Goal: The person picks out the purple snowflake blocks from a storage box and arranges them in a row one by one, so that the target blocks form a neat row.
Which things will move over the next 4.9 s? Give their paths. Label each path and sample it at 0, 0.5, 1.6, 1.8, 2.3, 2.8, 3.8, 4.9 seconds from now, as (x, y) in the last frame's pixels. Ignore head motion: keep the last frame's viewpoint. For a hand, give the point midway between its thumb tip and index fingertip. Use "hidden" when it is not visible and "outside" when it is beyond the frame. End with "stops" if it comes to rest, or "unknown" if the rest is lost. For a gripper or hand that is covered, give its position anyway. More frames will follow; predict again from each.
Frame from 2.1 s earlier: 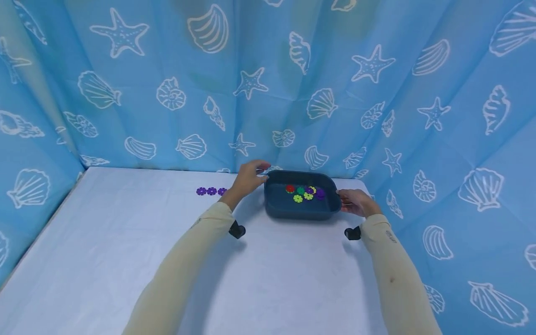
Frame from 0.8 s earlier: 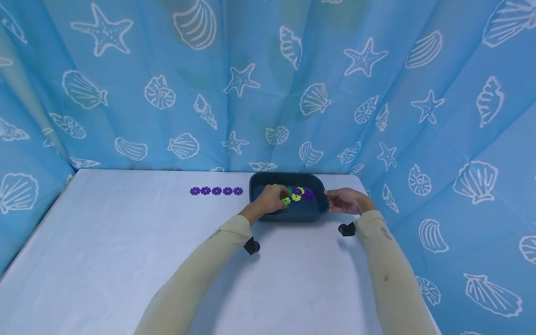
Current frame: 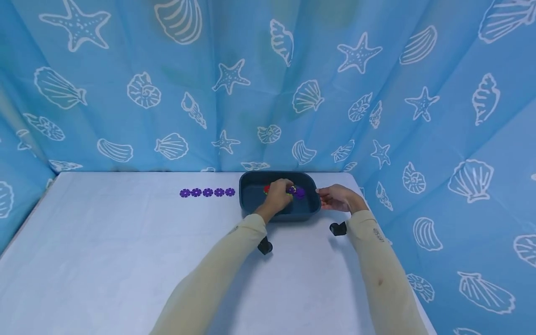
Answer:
purple snowflake block: (292, 189) (291, 189) (293, 190) (292, 190) (284, 182) (234, 170) (172, 194) (173, 194)
left hand: (295, 189) (296, 187) (297, 190) (296, 189) (289, 180) (243, 169) (182, 191) (239, 173)

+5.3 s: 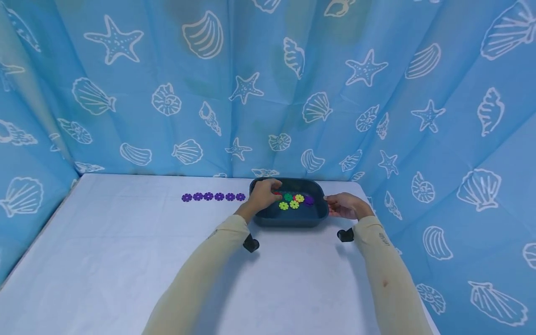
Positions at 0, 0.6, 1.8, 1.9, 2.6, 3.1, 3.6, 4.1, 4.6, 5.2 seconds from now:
purple snowflake block: (308, 200) (308, 200) (308, 200) (308, 200) (299, 199) (292, 194) (243, 176) (178, 190) (173, 196) (174, 195)
left hand: (285, 189) (300, 203) (303, 206) (304, 206) (303, 205) (300, 192) (253, 174) (191, 187) (184, 193) (185, 192)

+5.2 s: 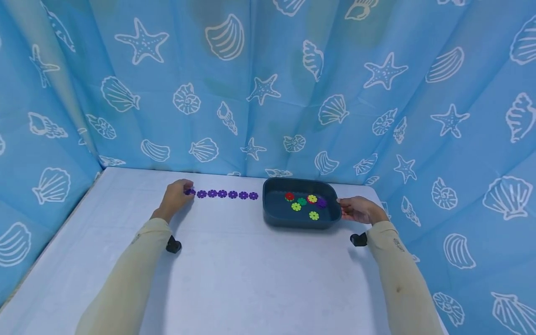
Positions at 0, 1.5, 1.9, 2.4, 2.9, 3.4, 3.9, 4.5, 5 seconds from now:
purple snowflake block: (322, 202) (322, 202) (323, 203) (320, 208) (321, 208) (322, 209) (322, 210) (300, 190) (247, 179)
left hand: (200, 189) (322, 201) (329, 204) (327, 208) (329, 210) (333, 212) (331, 210) (306, 189) (254, 179)

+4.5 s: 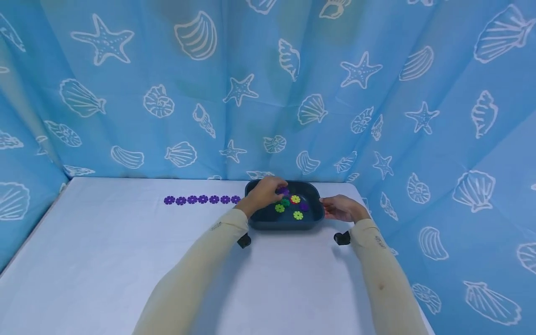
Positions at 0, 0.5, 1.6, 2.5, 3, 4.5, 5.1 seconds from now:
purple snowflake block: (283, 191) (228, 183) (156, 199) hidden hidden (157, 197) (158, 198)
left hand: (289, 190) (235, 182) (166, 198) (178, 194) (191, 197) (171, 197) (189, 195)

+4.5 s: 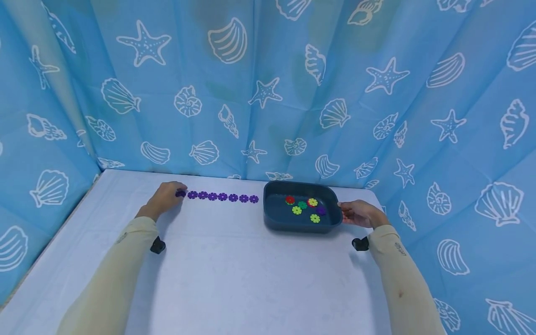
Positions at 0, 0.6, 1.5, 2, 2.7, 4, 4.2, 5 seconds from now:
left hand: (193, 193) (209, 192) (237, 195) (241, 196) (252, 197) (275, 182) (290, 183) (333, 210)

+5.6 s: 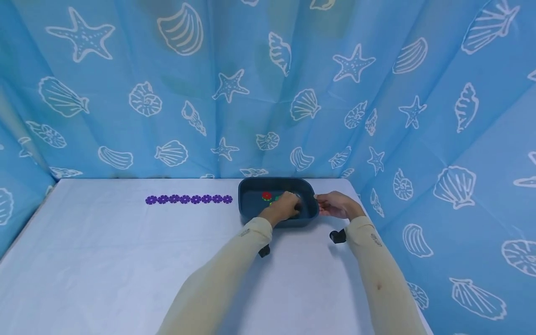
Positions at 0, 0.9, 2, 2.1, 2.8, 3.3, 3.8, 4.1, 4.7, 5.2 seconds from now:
purple snowflake block: (296, 204) (290, 204) (291, 205) (291, 205) (284, 195) (243, 180) (179, 186) (148, 194) (139, 198) (138, 198)
left hand: (303, 209) (296, 205) (297, 207) (297, 207) (291, 194) (252, 180) (191, 184) (161, 192) (151, 196) (151, 195)

